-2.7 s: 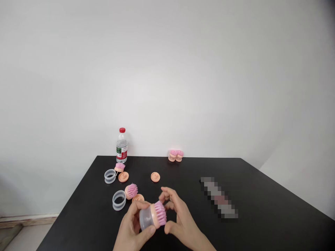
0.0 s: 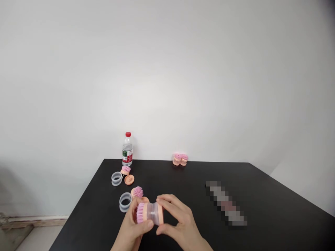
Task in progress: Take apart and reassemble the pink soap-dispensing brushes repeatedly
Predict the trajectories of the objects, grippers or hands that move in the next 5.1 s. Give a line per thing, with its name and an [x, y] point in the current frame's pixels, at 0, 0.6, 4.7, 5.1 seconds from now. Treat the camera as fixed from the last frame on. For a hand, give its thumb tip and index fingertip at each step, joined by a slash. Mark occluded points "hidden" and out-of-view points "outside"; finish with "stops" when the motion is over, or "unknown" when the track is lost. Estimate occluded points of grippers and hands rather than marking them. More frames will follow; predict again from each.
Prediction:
pink bristle brush head: [142, 213] [143, 218] [168, 157] [168, 157]
clear plastic brush reservoir: [152, 213] [153, 216] [167, 161] [167, 161]
peach round brush cap: [160, 214] [162, 218] [167, 163] [167, 163]
pink bristle brush head: [126, 170] [126, 170] [128, 167] [145, 172]
left hand: [152, 222]/[147, 205] [156, 228]/[151, 207] [112, 174]/[106, 167] [120, 174]/[118, 172]
right hand: [154, 235]/[155, 202] [160, 239]/[156, 204] [126, 167]/[128, 164] [144, 177]/[146, 171]

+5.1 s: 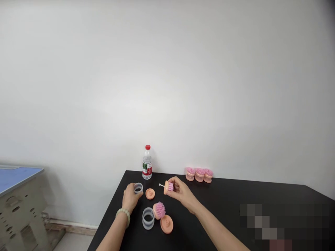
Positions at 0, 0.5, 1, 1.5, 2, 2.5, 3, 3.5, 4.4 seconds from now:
pink bristle brush head: [169, 188] [177, 218] [180, 236] [183, 246] outside outside [180, 238] [181, 236] [182, 232]
clear plastic brush reservoir: [138, 189] [162, 220] [167, 237] [168, 245] [168, 248] [168, 250] [168, 242] [168, 239] [170, 239]
left hand: [142, 186]/[140, 184] [171, 230]/[166, 208] outside/[174, 222] outside/[178, 234] outside/[182, 246] outside outside/[181, 239] [175, 240]/[175, 227] [172, 234]/[175, 233]
right hand: [167, 192]/[168, 186] [180, 229]/[173, 206] [182, 249]/[174, 222] outside/[175, 237] [188, 250]/outside outside outside/[175, 220] outside/[175, 219] [183, 245]/[180, 217]

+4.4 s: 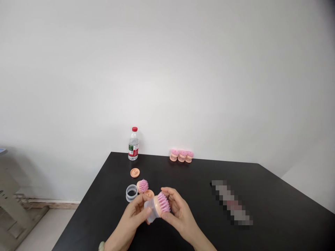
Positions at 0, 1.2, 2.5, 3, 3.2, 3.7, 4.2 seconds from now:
pink bristle brush head: [161, 204] [161, 207] [113, 188] [127, 196] [129, 199] [132, 204] [132, 203]
clear plastic brush reservoir: [150, 210] [152, 218] [125, 183] [138, 194] [140, 197] [140, 209] [142, 202]
peach round brush cap: [135, 172] [135, 172] [140, 175] [146, 193] [148, 197] [148, 210] [150, 202]
left hand: [152, 206]/[155, 205] [157, 214]/[153, 211] [126, 184]/[119, 180] [141, 198]/[135, 187] [143, 203]/[138, 192] [144, 202]/[142, 206] [145, 216]/[141, 196]
right hand: [162, 214]/[161, 191] [158, 219]/[158, 200] [144, 181]/[134, 170] [146, 205]/[142, 182] [145, 209]/[142, 187] [149, 212]/[142, 203] [144, 228]/[149, 185]

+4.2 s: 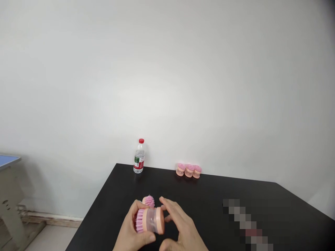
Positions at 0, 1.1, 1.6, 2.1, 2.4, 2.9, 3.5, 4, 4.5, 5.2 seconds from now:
pink bristle brush head: [141, 220] [163, 194] [170, 167] stops
clear plastic brush reservoir: [151, 220] [168, 198] [169, 170] stops
peach round brush cap: [160, 221] [172, 201] [168, 172] stops
pink bristle brush head: [149, 202] [149, 202] [149, 202] [149, 202] [149, 202] [150, 198] [163, 219] [169, 231] [172, 228] [168, 223]
clear plastic brush reservoir: [138, 210] [138, 210] [138, 210] [138, 210] [138, 210] [138, 210] [151, 223] [154, 230] [160, 228] [155, 222]
left hand: [154, 239]/[149, 214] [154, 226]/[142, 200] unknown
right hand: outside/[157, 202] [167, 204]/[164, 194] [167, 168]/[169, 167] [172, 180]/[172, 173] [165, 203]/[164, 189] [146, 208]/[146, 195] [160, 229]/[158, 210] [163, 243]/[161, 228] [167, 226]/[167, 222] [163, 238]/[163, 213]

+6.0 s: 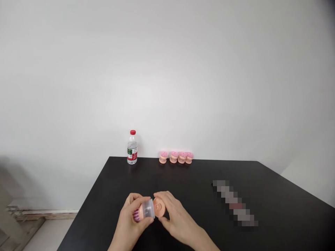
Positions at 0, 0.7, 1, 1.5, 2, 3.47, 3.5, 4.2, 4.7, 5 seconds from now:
pink bristle brush head: [138, 213] [139, 211] [139, 214] [139, 214] [141, 213] [145, 216] [145, 215] [143, 211] [140, 210] [140, 211]
clear plastic brush reservoir: [148, 209] [149, 210] [150, 213] [149, 216] [149, 213] [155, 214] [155, 213] [153, 212] [148, 208] [148, 209]
peach round brush cap: [159, 207] [157, 210] [158, 214] [157, 218] [157, 212] [163, 213] [163, 213] [161, 213] [156, 207] [157, 209]
left hand: [154, 217]/[151, 201] [156, 215]/[146, 205] [157, 216]/[148, 211] [155, 218]/[148, 213] [157, 223]/[150, 209] [157, 229]/[151, 205] [157, 230]/[150, 202] [152, 220]/[150, 202] [148, 217]/[146, 199] [149, 221]/[146, 202]
right hand: [166, 218]/[153, 198] [157, 225]/[152, 200] [157, 225]/[153, 206] [155, 226]/[153, 212] [167, 231]/[157, 191] [161, 228]/[161, 212] [161, 227]/[161, 211] [159, 228]/[159, 203] [163, 215]/[161, 210] [165, 217]/[159, 210]

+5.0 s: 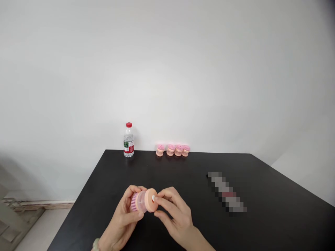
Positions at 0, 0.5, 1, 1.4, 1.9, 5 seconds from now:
pink bristle brush head: [135, 202] [136, 204] [135, 203] [134, 202] [138, 203] [186, 147]
clear plastic brush reservoir: [142, 201] [143, 204] [143, 203] [143, 201] [148, 203] [185, 151]
peach round brush cap: [151, 200] [152, 203] [151, 202] [152, 199] [154, 204] [185, 153]
right hand: [160, 208]/[153, 201] [156, 214]/[153, 205] [155, 219]/[153, 205] [156, 219]/[155, 203] unknown

